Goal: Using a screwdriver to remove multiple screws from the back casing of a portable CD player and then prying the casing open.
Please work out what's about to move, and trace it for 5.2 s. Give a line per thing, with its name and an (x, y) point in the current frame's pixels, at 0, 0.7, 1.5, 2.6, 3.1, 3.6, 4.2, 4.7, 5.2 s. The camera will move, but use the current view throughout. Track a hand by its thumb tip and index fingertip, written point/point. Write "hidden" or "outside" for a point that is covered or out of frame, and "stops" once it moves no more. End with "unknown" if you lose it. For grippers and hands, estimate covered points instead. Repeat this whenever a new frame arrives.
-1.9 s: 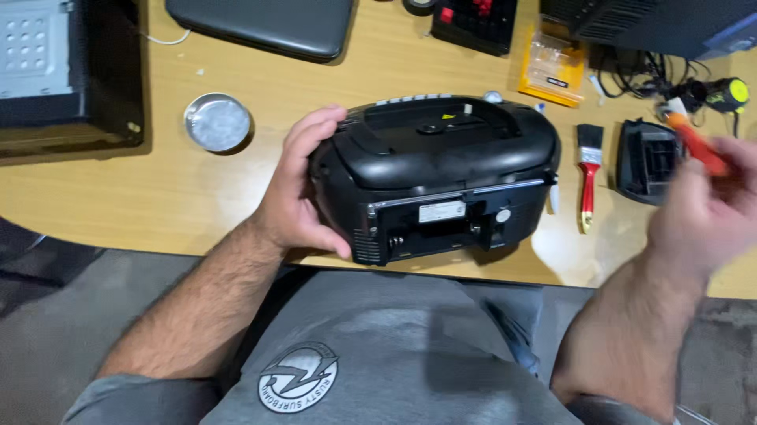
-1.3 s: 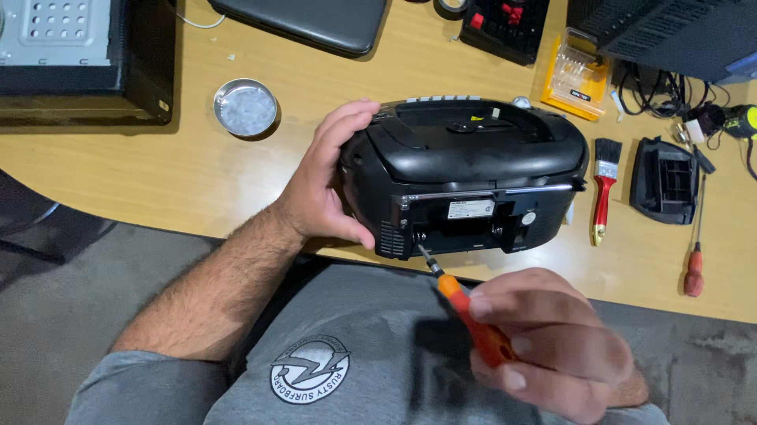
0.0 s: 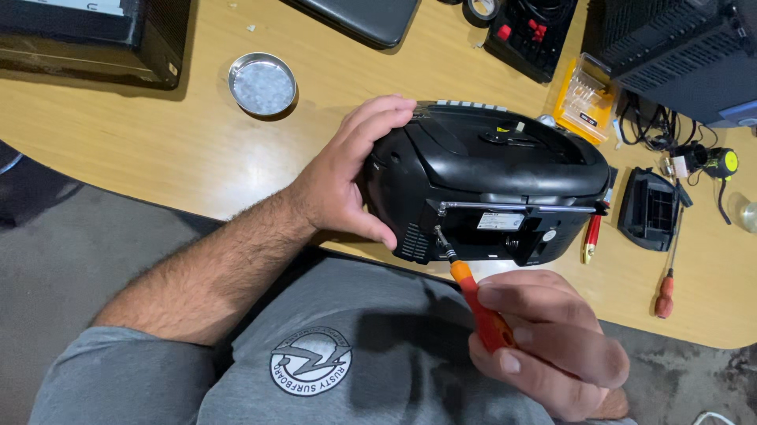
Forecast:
red and orange screwdriver: (478, 302) (476, 301) (463, 307) (463, 296) (469, 284) (479, 297) (484, 302) stops
left hand: (394, 257)/(408, 123) (394, 260)/(408, 123) (414, 237)/(406, 134) (413, 243)/(404, 135) (411, 238)/(403, 132) (417, 241)/(406, 134) (415, 236)/(405, 133) stops
right hand: (467, 346)/(500, 361) (470, 352)/(498, 355) (443, 366)/(486, 375) (474, 339)/(457, 311) (464, 361)/(482, 354) (482, 352)/(505, 382) (475, 355)/(500, 373) (483, 379)/(499, 373) (481, 353)/(501, 382)

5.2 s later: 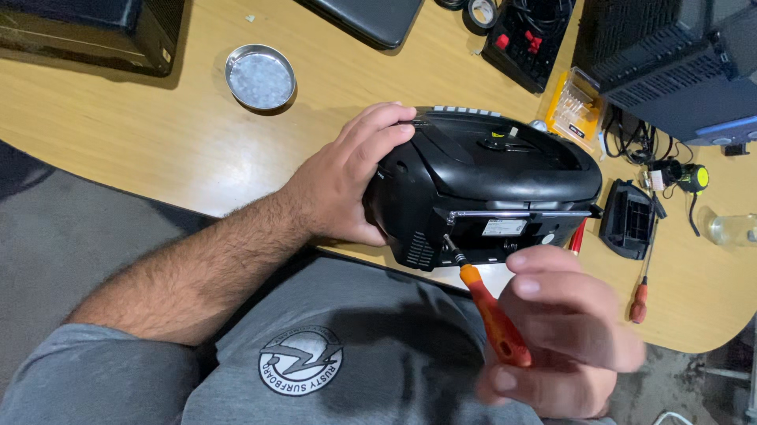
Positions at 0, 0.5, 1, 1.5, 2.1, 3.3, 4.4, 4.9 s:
right hand: (485, 356)/(505, 385) (471, 365)/(502, 378) (488, 368)/(500, 377) (493, 351)/(518, 370) (495, 326)/(510, 363) (475, 362)/(511, 381) (469, 355)/(512, 387) (474, 368)/(508, 380)

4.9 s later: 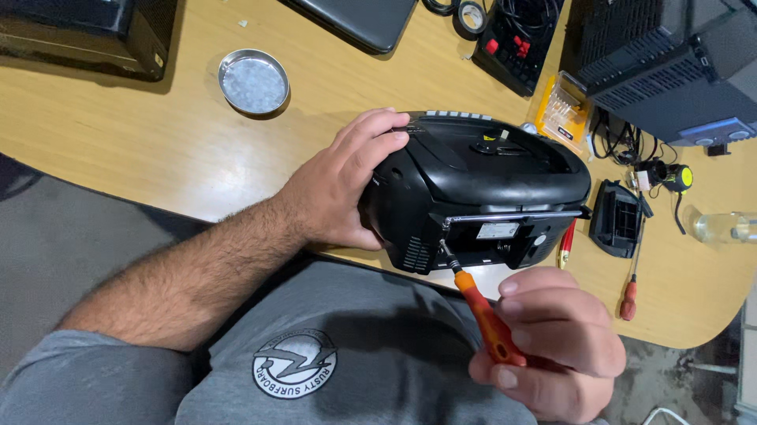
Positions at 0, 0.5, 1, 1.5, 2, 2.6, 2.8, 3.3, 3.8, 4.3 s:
red and orange screwdriver: (481, 312) (479, 311) (474, 300) (474, 308) (474, 312) (457, 293) (462, 286) (470, 300) (482, 316) (468, 305)
right hand: (468, 366)/(501, 377) (479, 372)/(492, 373) (485, 374)/(499, 364) (469, 354)/(506, 394) (456, 363)/(495, 366) (448, 386)/(460, 392) (463, 375)/(467, 353) (486, 378)/(487, 355) (469, 354)/(519, 389) (472, 380)/(491, 399)

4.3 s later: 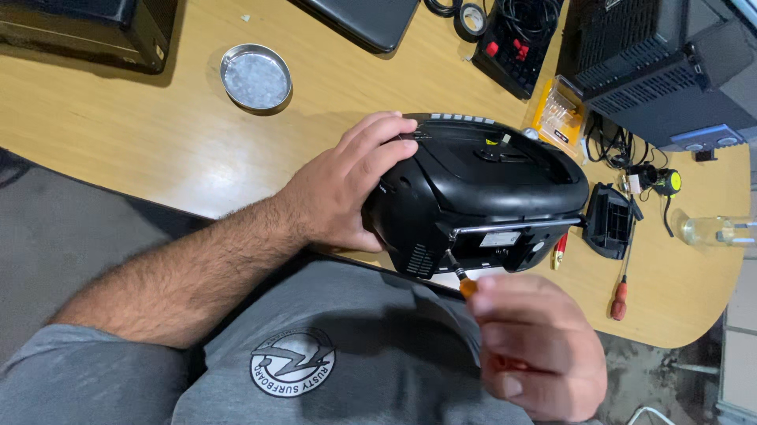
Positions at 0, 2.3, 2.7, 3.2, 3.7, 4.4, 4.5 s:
black portable CD player: (475, 194) (479, 176) (463, 169) stops
red and orange screwdriver: (475, 301) hidden hidden (464, 248) hidden hidden hidden
silver telescopic antenna: (518, 226) (518, 226) (518, 226) (518, 226) (393, 238) (446, 254) (474, 267)
left hand: (412, 241)/(415, 150) (400, 225)/(420, 161) (377, 140)/(399, 141) (340, 210)/(339, 163) (366, 231)/(356, 227) (398, 218)/(380, 223) (402, 222)/(383, 221)

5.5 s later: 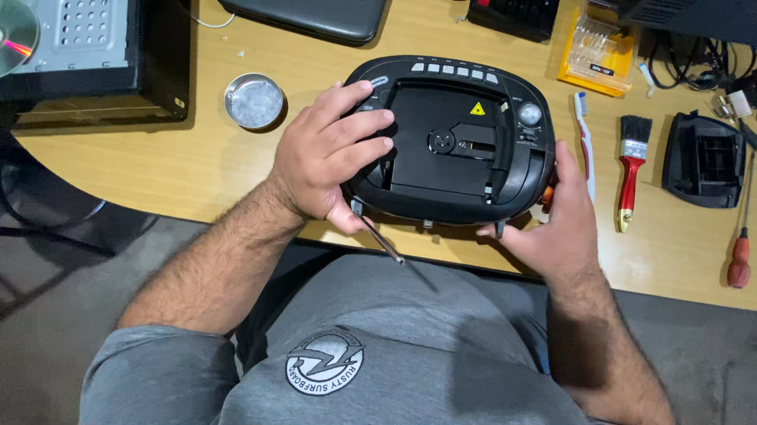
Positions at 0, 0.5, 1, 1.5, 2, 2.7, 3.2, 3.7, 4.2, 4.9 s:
black portable CD player: (447, 142) (473, 111) (473, 70) (464, 63) (423, 13) (444, 23) stops
red and orange screwdriver: (548, 196) (585, 123) (661, 77) (479, 54) outside outside outside outside outside outside
silver telescopic antenna: (378, 236) (447, 62) (414, 3) outside outside (323, 57) (314, 56) (311, 55) stops
left hand: (357, 238)/(386, 151) (423, 158)/(406, 82) (429, 94)/(385, 73) (423, 64)/(402, 46) (366, 13)/(370, 8) (422, 89)/(420, 74) (417, 79)/(421, 67) (414, 75)/(419, 68) (414, 78)/(419, 76) (418, 80)/(420, 77)
right hand: (480, 236)/(562, 149) (546, 145)/(552, 76) (634, 84)/(671, 49) (524, 56)/(550, 42) outside outside outside outside outside outside

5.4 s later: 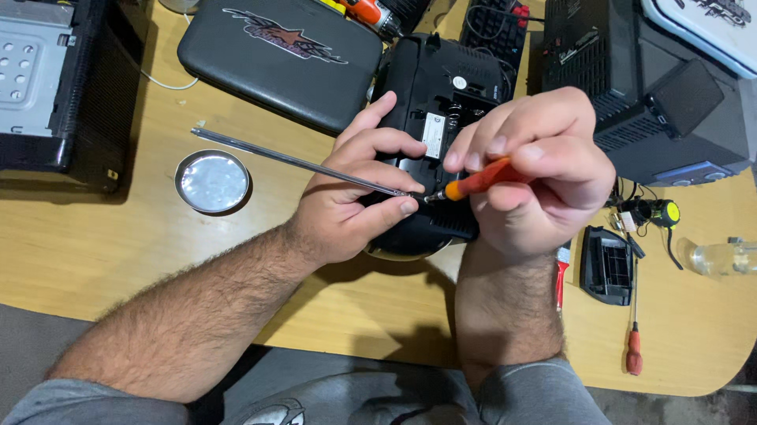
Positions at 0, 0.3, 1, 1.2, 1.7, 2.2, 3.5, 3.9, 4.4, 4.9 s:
red and orange screwdriver: (478, 182) (485, 172) (484, 176) (478, 173) (480, 174) (480, 164) (503, 153) (511, 149) stops
silver telescopic antenna: (300, 163) (301, 165) (299, 159) (299, 160) (297, 160) (296, 159) (296, 154) (289, 145) (275, 150) (264, 133)
left hand: (415, 202)/(418, 198) (413, 205)/(418, 203) (413, 203)/(418, 198) (411, 203)/(417, 201) (404, 199)/(406, 195) (405, 197)/(404, 195) (403, 194)/(403, 190) (397, 189)/(398, 182) (383, 183)/(389, 180) (361, 162)/(372, 162)
right hand: (506, 200)/(518, 162) (526, 181)/(526, 144) (500, 206)/(526, 160) (528, 181)/(521, 148) (522, 184)/(519, 147) (491, 177)/(523, 118) (554, 161)/(573, 110) (569, 155)/(593, 109) (576, 152)/(598, 106) (575, 150)/(600, 105)

